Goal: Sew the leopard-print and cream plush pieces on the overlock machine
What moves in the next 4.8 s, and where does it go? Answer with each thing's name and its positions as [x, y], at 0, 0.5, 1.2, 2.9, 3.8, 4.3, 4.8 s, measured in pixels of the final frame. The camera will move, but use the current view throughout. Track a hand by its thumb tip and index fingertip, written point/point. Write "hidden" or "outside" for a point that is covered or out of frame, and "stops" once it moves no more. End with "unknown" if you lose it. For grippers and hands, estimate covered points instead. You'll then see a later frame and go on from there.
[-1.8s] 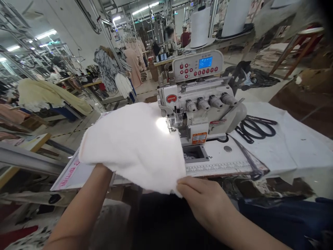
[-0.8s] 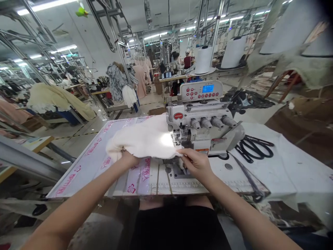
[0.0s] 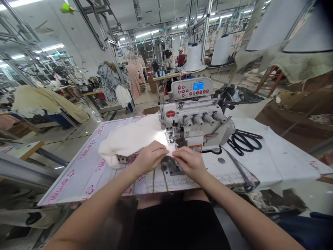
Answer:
cream and leopard-print plush piece: [134, 139] [133, 138] hidden [49, 247] [65, 186] [94, 195] [100, 193]
left hand: [165, 155]/[171, 153] [164, 148]/[169, 147] unknown
right hand: [176, 156]/[172, 157] [175, 150]/[172, 151] [185, 168]/[183, 167] [78, 212]/[74, 190] [119, 131]/[125, 132] [133, 173]/[130, 166] [124, 169]/[125, 174]

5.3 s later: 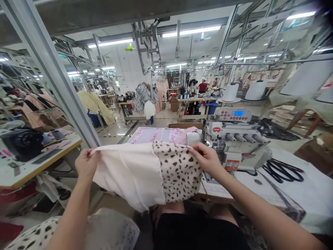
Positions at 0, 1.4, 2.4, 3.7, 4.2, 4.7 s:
cream and leopard-print plush piece: [147, 172] [146, 170] [145, 181] [150, 188] [190, 193] hidden
left hand: [97, 152]/[95, 151] [136, 131]/[132, 130] [125, 149]/[123, 149] [156, 156]/[159, 155] [149, 199]/[151, 196] unknown
right hand: [191, 150]/[190, 154] [168, 178]/[166, 169] [179, 175]/[176, 175] [163, 162]/[161, 150] unknown

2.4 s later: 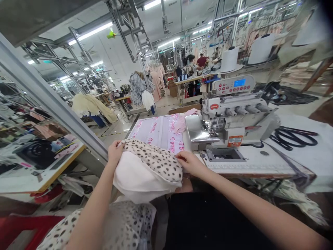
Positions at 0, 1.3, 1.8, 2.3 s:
cream and leopard-print plush piece: [147, 170] [146, 178] [188, 176] outside
left hand: [125, 144]/[123, 144] [147, 147]/[151, 145] [151, 187]/[152, 184] unknown
right hand: [179, 160]/[176, 161] [157, 151]/[154, 140] unknown

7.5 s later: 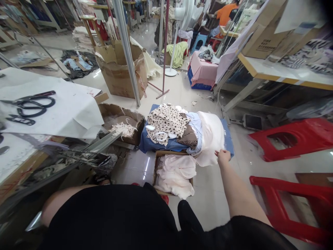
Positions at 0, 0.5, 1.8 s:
clear plastic bag: [211, 139] [141, 167] [117, 118]
right hand: [219, 145]/[219, 145] [116, 240]/[115, 238] [124, 122]/[125, 117]

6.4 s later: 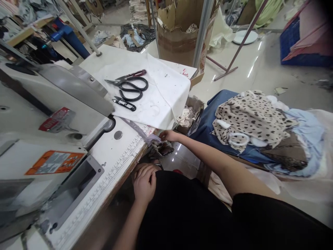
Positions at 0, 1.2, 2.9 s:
right hand: [159, 139]/[159, 139] [189, 114]/[190, 111] [182, 124]/[183, 123]

